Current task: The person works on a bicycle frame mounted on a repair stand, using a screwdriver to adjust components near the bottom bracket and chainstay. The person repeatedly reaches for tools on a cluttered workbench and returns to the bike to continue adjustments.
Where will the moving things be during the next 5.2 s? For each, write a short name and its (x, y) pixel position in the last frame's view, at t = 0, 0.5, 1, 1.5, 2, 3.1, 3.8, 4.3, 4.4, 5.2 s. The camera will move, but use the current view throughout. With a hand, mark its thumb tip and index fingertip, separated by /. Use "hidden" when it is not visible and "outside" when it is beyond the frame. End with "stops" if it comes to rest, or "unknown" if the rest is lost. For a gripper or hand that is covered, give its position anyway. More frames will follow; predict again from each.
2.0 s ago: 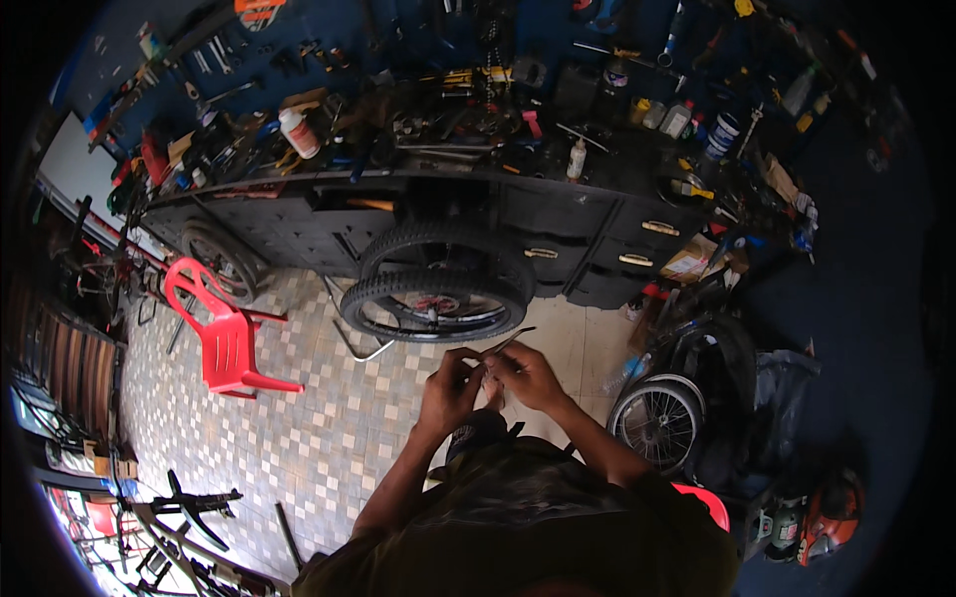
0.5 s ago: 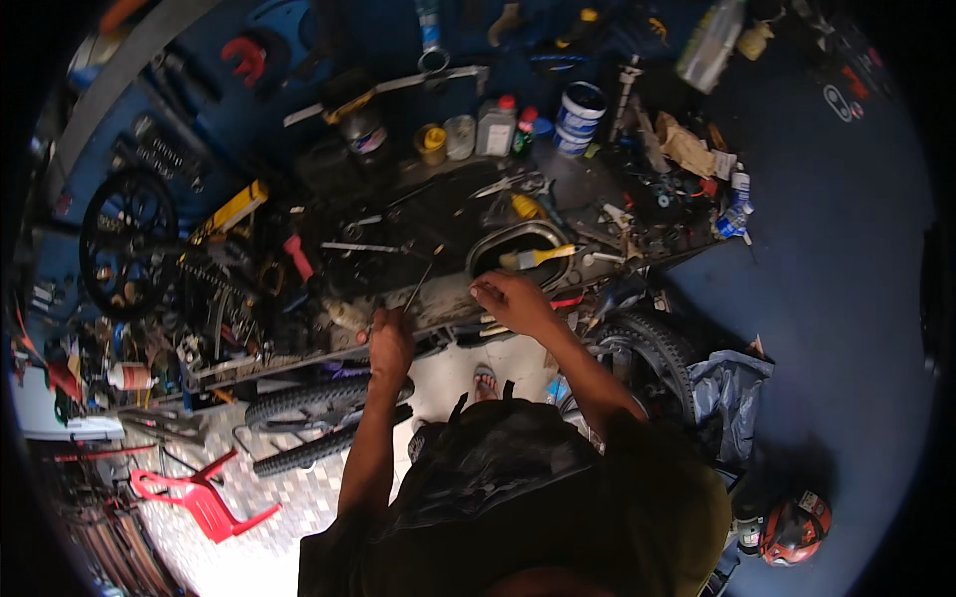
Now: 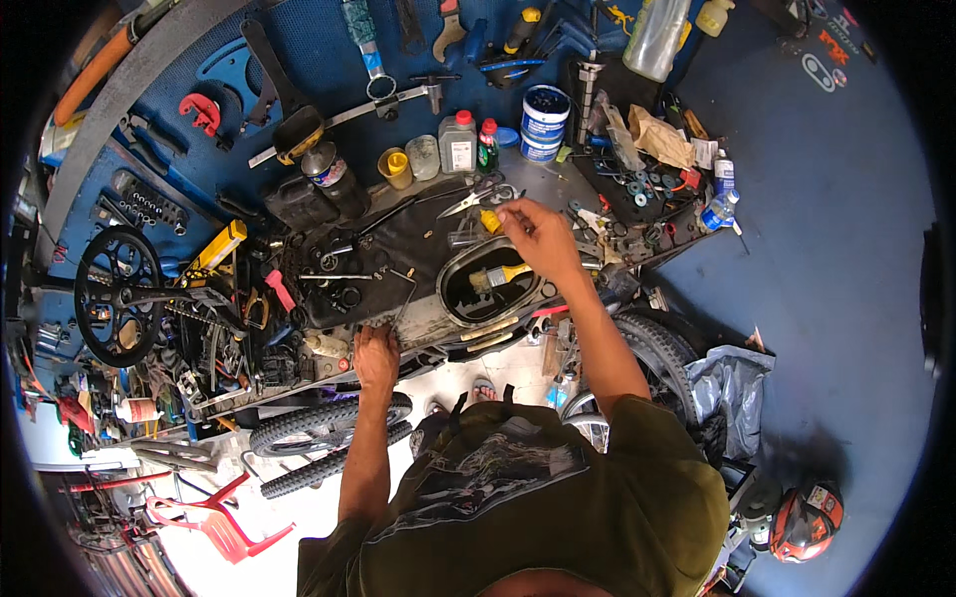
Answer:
blue three-way wrench: hidden hidden (277, 519) outside outside outside stops
long thin metal hex key: (408, 300) (403, 461) outside outside outside stops
left hand: (390, 336)/(385, 326) (392, 382)/(384, 373) (347, 557)/(336, 547) outside outside outside stops
right hand: (501, 214)/(502, 206) (477, 25)/(518, 18) (290, 522)/(263, 502) outside outside outside outside outside stops

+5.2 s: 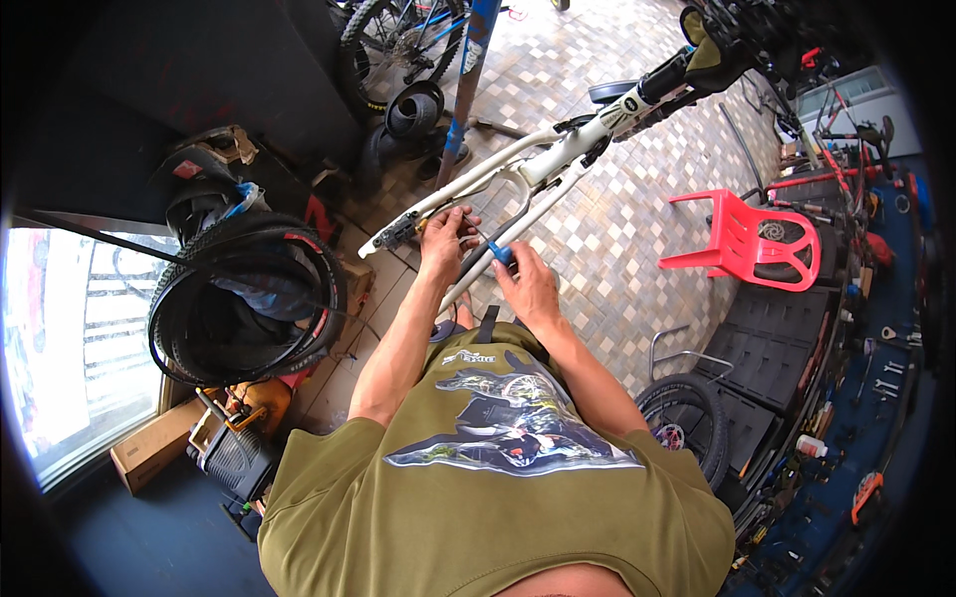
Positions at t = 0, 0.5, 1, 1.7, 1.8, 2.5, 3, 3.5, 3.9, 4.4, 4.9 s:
blue three-way wrench: (500, 254) (491, 259) (499, 267) (473, 224) (473, 222) (471, 228) (471, 228) (472, 226) (468, 227) (468, 227) (478, 217)
long thin metal hex key: (481, 234) (481, 239) (492, 247) (490, 222) (489, 220) (496, 217) (501, 215) (503, 213) (501, 216) (486, 223) (494, 220)
left hand: (456, 207)/(468, 210) (469, 220)/(482, 222) (483, 228)/(493, 234) (468, 227)/(459, 203) (466, 228)/(456, 212) (463, 216)/(469, 220) (463, 215)/(469, 220) (465, 214)/(470, 218) (457, 215)/(469, 218) (455, 213)/(470, 211) (466, 255)/(463, 238)
right hand: (495, 265)/(507, 251) (490, 271)/(495, 254) (500, 284)/(498, 267) (490, 219)/(495, 216) (493, 217)/(496, 217) (510, 205)/(517, 199) (519, 205)/(528, 195) (529, 199)/(533, 197) (523, 206)/(525, 206) (490, 227)/(490, 217) (427, 254)/(424, 246)

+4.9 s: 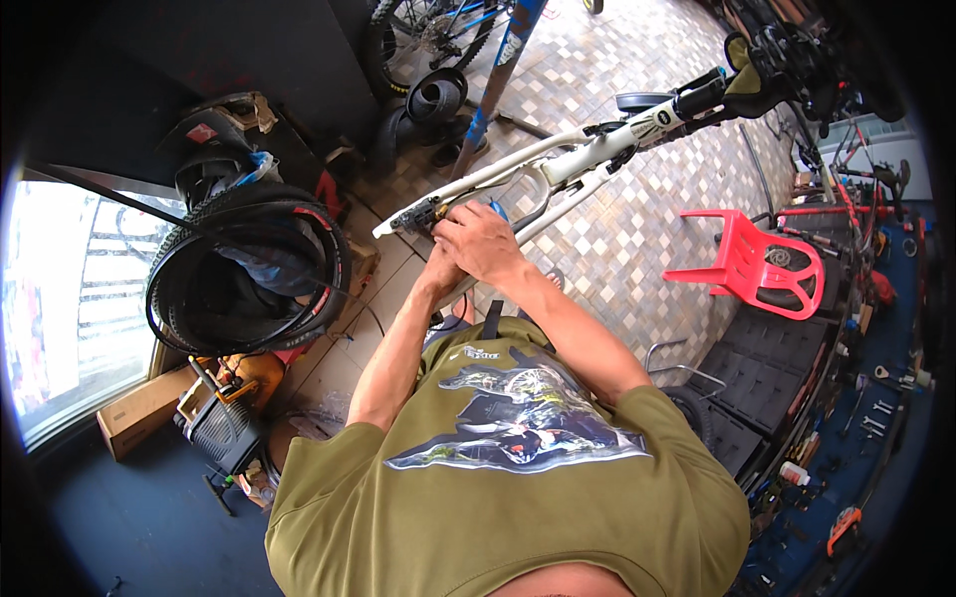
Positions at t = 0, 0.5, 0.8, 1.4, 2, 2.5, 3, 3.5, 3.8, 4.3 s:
left hand: (480, 247)/(478, 230) (494, 236)/(486, 206) (487, 206)/(483, 205) (480, 212)/(479, 210) (473, 214)/(481, 207) (481, 237)/(481, 226) (477, 228)/(496, 239) (495, 229)/(481, 226) (492, 222)/(494, 219) (485, 209)/(488, 211)
right hand: (442, 243)/(439, 234) (511, 225)/(507, 215) (547, 201)/(538, 200) (541, 203)/(533, 204) (489, 233)/(482, 221) (450, 243)/(445, 231) (470, 203)/(480, 215) (463, 216)/(494, 208) (481, 213)/(497, 199) (529, 209)/(536, 206)

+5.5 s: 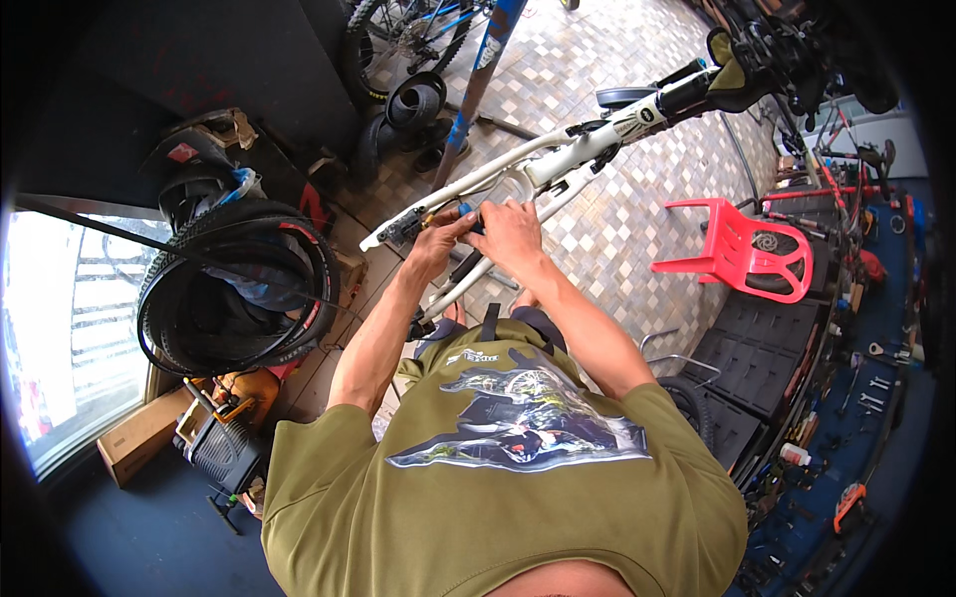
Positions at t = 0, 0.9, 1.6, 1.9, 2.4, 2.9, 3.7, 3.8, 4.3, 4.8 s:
blue three-way wrench: (471, 216) (474, 226) (472, 214) (502, 195) (494, 198) (490, 208) (489, 205) (496, 198) (487, 197) (484, 195)
left hand: (471, 214)/(475, 217) (462, 207)/(473, 204) (428, 228)/(442, 224) (445, 214)/(453, 210) (456, 202)/(463, 199) (454, 199)/(461, 197) (455, 200)/(459, 199) (454, 201)/(459, 202) (453, 206)/(458, 204) (450, 208)/(450, 201)
right hand: (468, 241)/(484, 217) (482, 182)/(494, 177) (463, 226)/(479, 207) (485, 204)/(491, 197) (491, 203)/(486, 185) (478, 216)/(469, 194) (480, 213)/(472, 196) (488, 203)/(483, 188) (480, 202)/(478, 193) (474, 197)/(480, 194)

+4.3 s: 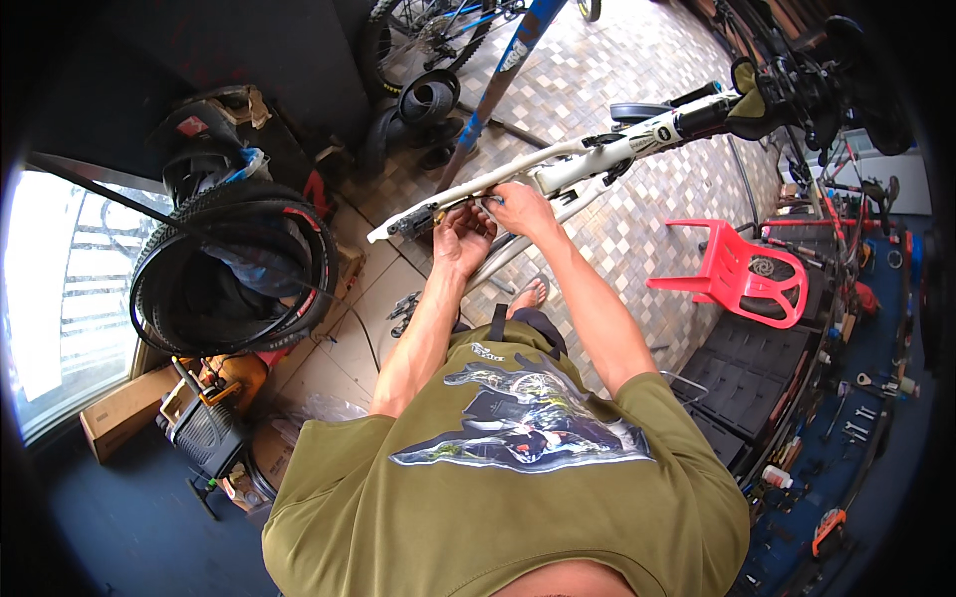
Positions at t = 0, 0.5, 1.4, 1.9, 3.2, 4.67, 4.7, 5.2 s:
blue three-way wrench: (497, 200) (494, 197) (498, 214) (496, 220) hidden (524, 219) (520, 218) (505, 203)
left hand: (463, 205)/(468, 203) (459, 207)/(460, 200) (463, 203)/(461, 196) (462, 205)/(459, 197) (471, 196)/(464, 194) (475, 200)/(463, 178) (475, 199)/(464, 178) (472, 199)/(473, 191)
right hand: (490, 203)/(488, 195) (485, 199)/(490, 196) (479, 219)/(475, 201) (481, 223)/(481, 198) (486, 217)/(499, 195) (509, 223)/(509, 200) (508, 223)/(509, 198) (494, 209)/(502, 194)

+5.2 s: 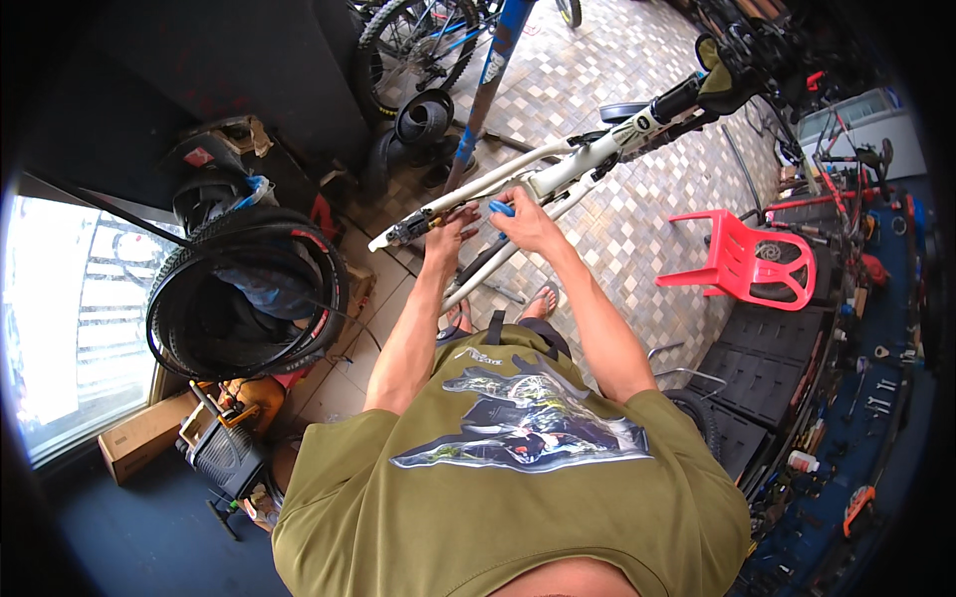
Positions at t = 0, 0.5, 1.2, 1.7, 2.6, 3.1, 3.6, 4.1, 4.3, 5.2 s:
blue three-way wrench: (502, 209) (479, 252) (476, 226) (480, 226) (481, 224) (483, 234) (481, 228) (491, 234) (487, 234) (478, 229)
left hand: (470, 209)/(471, 201) (467, 222)/(475, 222) (459, 208)/(467, 204) (471, 218)/(479, 210) (470, 218)/(482, 212) (485, 211)/(479, 222) (446, 224)/(468, 229) (482, 214)/(482, 218) (481, 213)/(481, 216) (465, 221)/(480, 222)
right hand: (491, 216)/(499, 201) (476, 226)/(480, 229) (484, 248)/(487, 221) (485, 242)/(492, 234) (487, 237)/(498, 232) (482, 253)/(495, 228) (486, 243)/(494, 232) stops

